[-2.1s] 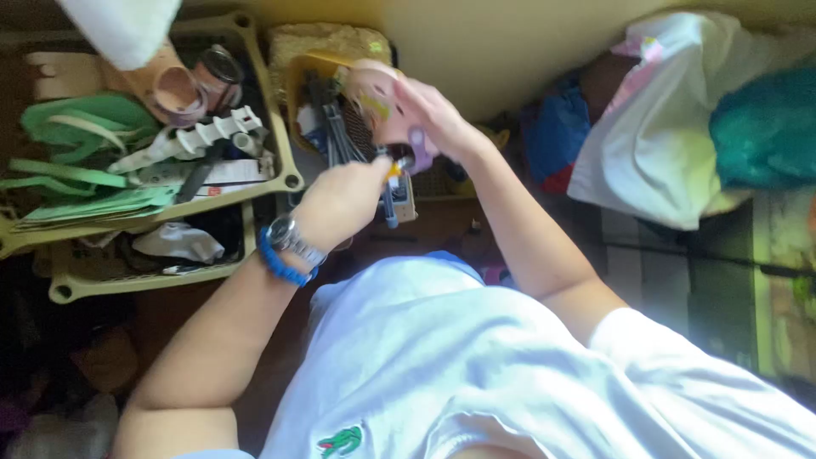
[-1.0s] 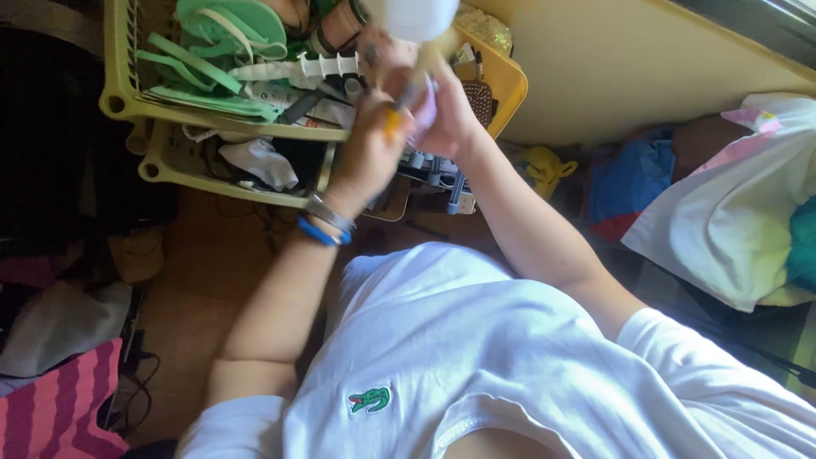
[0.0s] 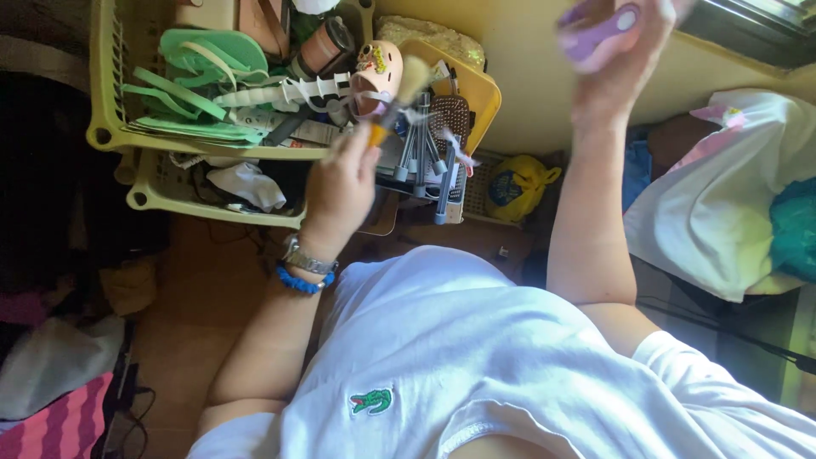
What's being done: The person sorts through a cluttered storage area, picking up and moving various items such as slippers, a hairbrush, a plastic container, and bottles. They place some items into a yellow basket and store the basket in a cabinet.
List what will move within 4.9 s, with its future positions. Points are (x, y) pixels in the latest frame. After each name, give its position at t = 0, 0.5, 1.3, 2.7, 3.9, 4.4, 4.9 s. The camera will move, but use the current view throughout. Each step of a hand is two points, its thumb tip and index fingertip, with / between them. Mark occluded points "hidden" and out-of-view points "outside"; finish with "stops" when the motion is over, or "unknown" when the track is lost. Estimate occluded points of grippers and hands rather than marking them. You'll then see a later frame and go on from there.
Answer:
pink child's clog with yellow charm: (376, 79) (376, 79) (376, 79) (376, 79) (386, 37) (559, 72) (629, 161)
pink child's clog with red and blue charms: (609, 28) (440, 87) (463, 84) (453, 55) (531, 66) (579, 98) (610, 142)
yellow-handled paintbrush: (389, 117) (413, 109) (421, 101) (304, 40) hidden (308, 67) (308, 67)
left hand: (375, 150)/(367, 124) (397, 140)/(392, 111) (388, 131)/(385, 117) (305, 66)/(272, 32) outside (548, 91)/(545, 68) (615, 213)/(611, 191)
right hand: outside (466, 82)/(425, 80) (501, 77)/(457, 79) (496, 44)/(430, 58) (573, 58)/(510, 52) (607, 98)/(558, 88) (627, 149)/(589, 138)

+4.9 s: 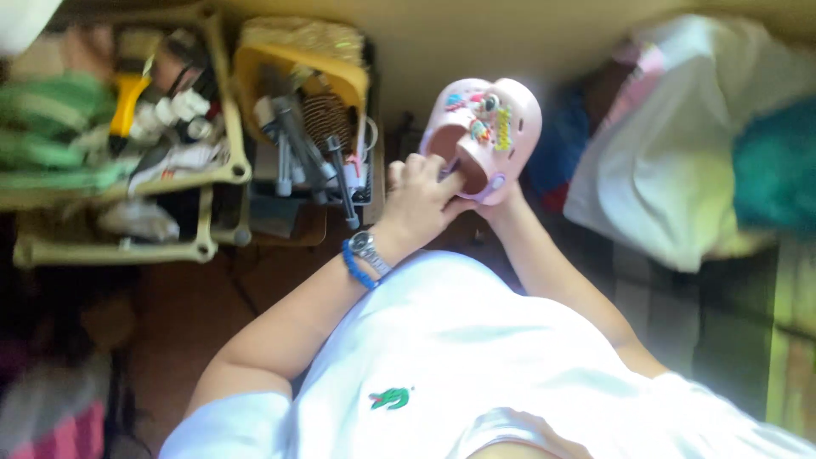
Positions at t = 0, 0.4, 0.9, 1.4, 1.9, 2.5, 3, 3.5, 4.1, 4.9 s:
pink child's clog with yellow charm: (495, 140) (498, 161) (452, 204) (446, 157) stops
pink child's clog with red and blue charms: (453, 125) (454, 171) (432, 203) (429, 156) (423, 162) stops
mint green flip-flop: (45, 150) (45, 150) (45, 150) (45, 150) (45, 150) (45, 150) (45, 150) (45, 150) (20, 113) (194, 74)
left hand: (474, 204)/(465, 180) (503, 221)/(491, 203) (443, 220)/(441, 222) (439, 173)/(436, 165) (433, 166)/(431, 152) (443, 198)/(442, 175) (462, 215)/(462, 173) (149, 188)/(156, 186) outside (38, 98)/(31, 88)
right hand: (493, 127)/(460, 119) (520, 141)/(472, 145) (466, 211)/(463, 211) (446, 179)/(446, 164) (440, 173)/(440, 160) (455, 215)/(454, 201) (477, 208)/(476, 169) (327, 185)/(303, 145) (158, 159)/(142, 137) (156, 88)/(159, 58)

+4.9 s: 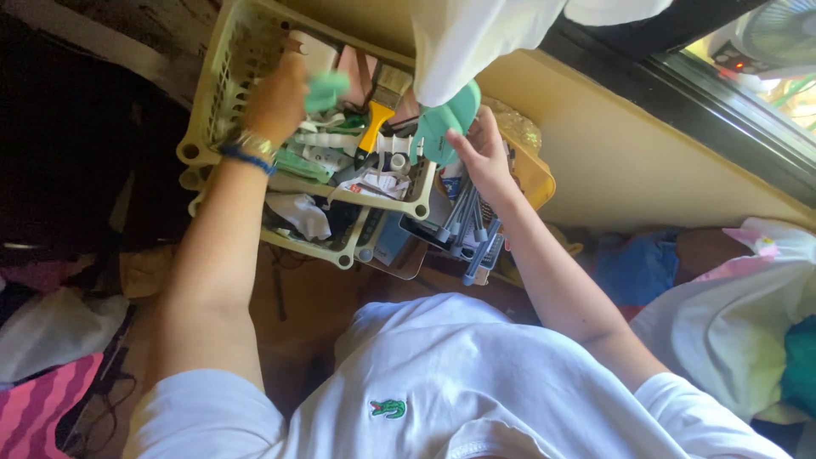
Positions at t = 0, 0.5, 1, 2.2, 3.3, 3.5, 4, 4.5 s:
mint green flip-flop: (449, 121) (461, 141) (558, 240) (487, 262) (511, 251) (511, 251) hidden hidden
mint green flip-flop with pale strap: (324, 92) (387, 134) (550, 224) (478, 256) (493, 247) (493, 247) hidden hidden
left hand: (303, 84)/(301, 74) (356, 112)/(338, 84) (545, 237)/(534, 205) (474, 258)/(470, 256) (537, 304)/(528, 279) (570, 305)/(561, 275) (496, 217)/(497, 217) (336, 120)/(319, 106)
right hand: (450, 132)/(456, 110) (488, 135)/(462, 126) (572, 250)/(579, 238) (491, 266)/(499, 260) (533, 310)/(541, 289) (568, 306)/(580, 278) (586, 251)/(609, 216) (468, 202)/(475, 160)

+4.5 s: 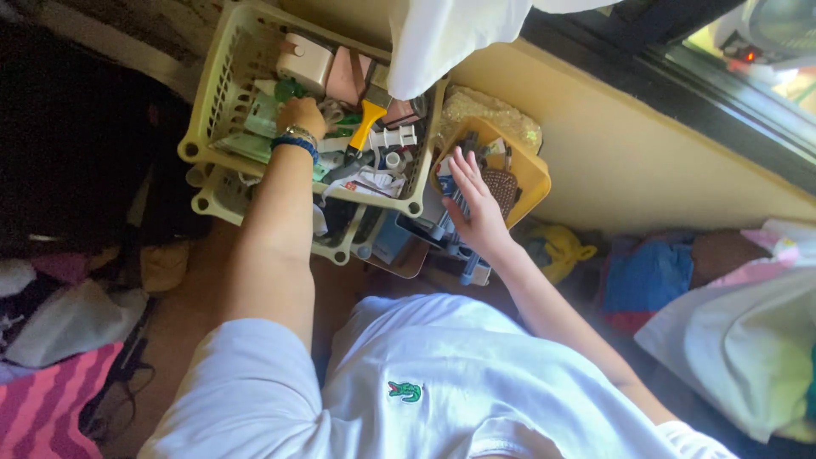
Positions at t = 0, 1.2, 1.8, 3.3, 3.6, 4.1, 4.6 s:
bundle of white straps: hidden (462, 136) (604, 160) (650, 218) (687, 245) (622, 270) (573, 243)
left hand: (330, 125)/(314, 112) (423, 196)/(425, 190) (336, 171)/(315, 174) (656, 198)/(656, 198) (679, 240)/(695, 225) (601, 239)/(585, 240) (558, 240)/(545, 228)
right hand: (447, 203)/(451, 161) (481, 87)/(478, 116) (667, 127)/(634, 145) (670, 248)/(697, 221) (643, 238)/(653, 224) (616, 276)/(622, 266) (574, 257)/(578, 239)

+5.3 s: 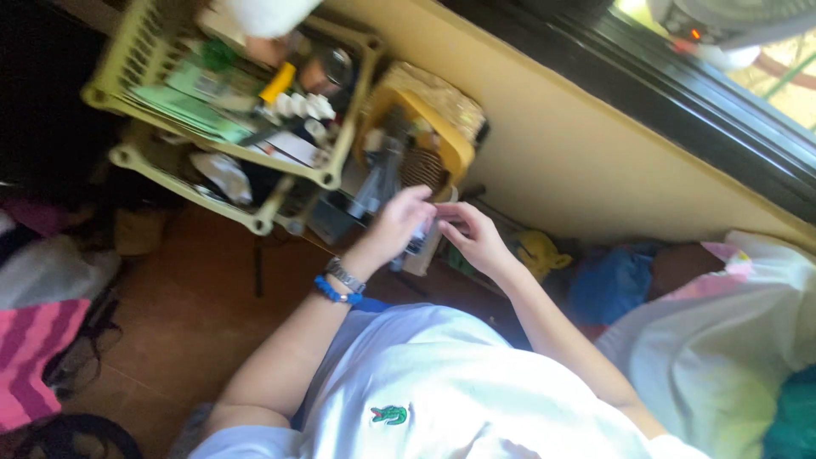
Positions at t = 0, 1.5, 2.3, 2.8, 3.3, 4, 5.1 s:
stack of mint green packets: (191, 112) (191, 112) (191, 112) (191, 112) (222, 128) (227, 62) (348, 130)
gray plastic rod: (405, 230) (405, 230) (376, 210) (309, 188) (214, 144) stops
left hand: (425, 209)/(428, 192) (272, 129)/(285, 130) (360, 210)/(366, 204) (308, 175)/(316, 168) (180, 80)/(169, 90) (219, 31)/(202, 8) (217, 47)/(214, 29)
right hand: (440, 227)/(437, 211) (338, 161)/(338, 155) (409, 194)/(427, 181) (373, 171)/(382, 157) (235, 160)/(250, 144) (164, 92)/(202, 30) (330, 142)/(330, 138)

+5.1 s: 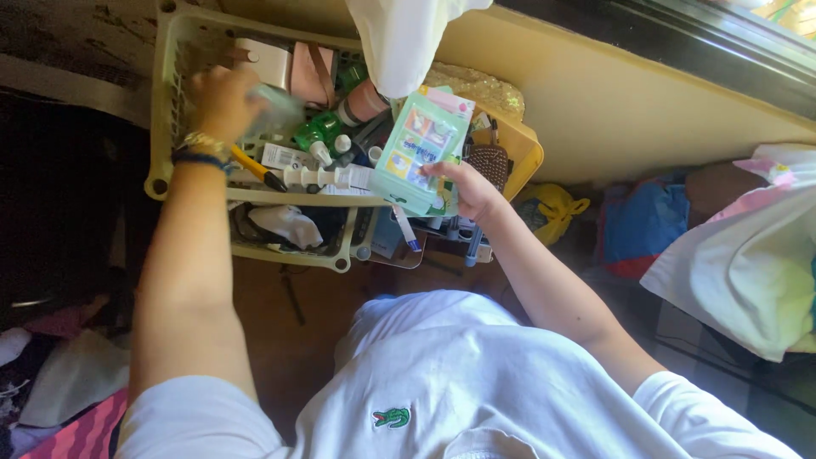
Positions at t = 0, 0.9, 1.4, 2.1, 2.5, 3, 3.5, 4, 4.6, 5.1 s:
stack of mint green packets: (423, 150) (398, 296) (411, 413) outside outside outside outside outside outside outside
left hand: (266, 100)/(258, 82) (384, 310)/(364, 292) (386, 434)/(366, 401) outside outside outside outside outside outside outside
right hand: (428, 170)/(415, 164) (428, 279)/(407, 271) (395, 371)/(334, 350) outside outside outside outside outside outside outside

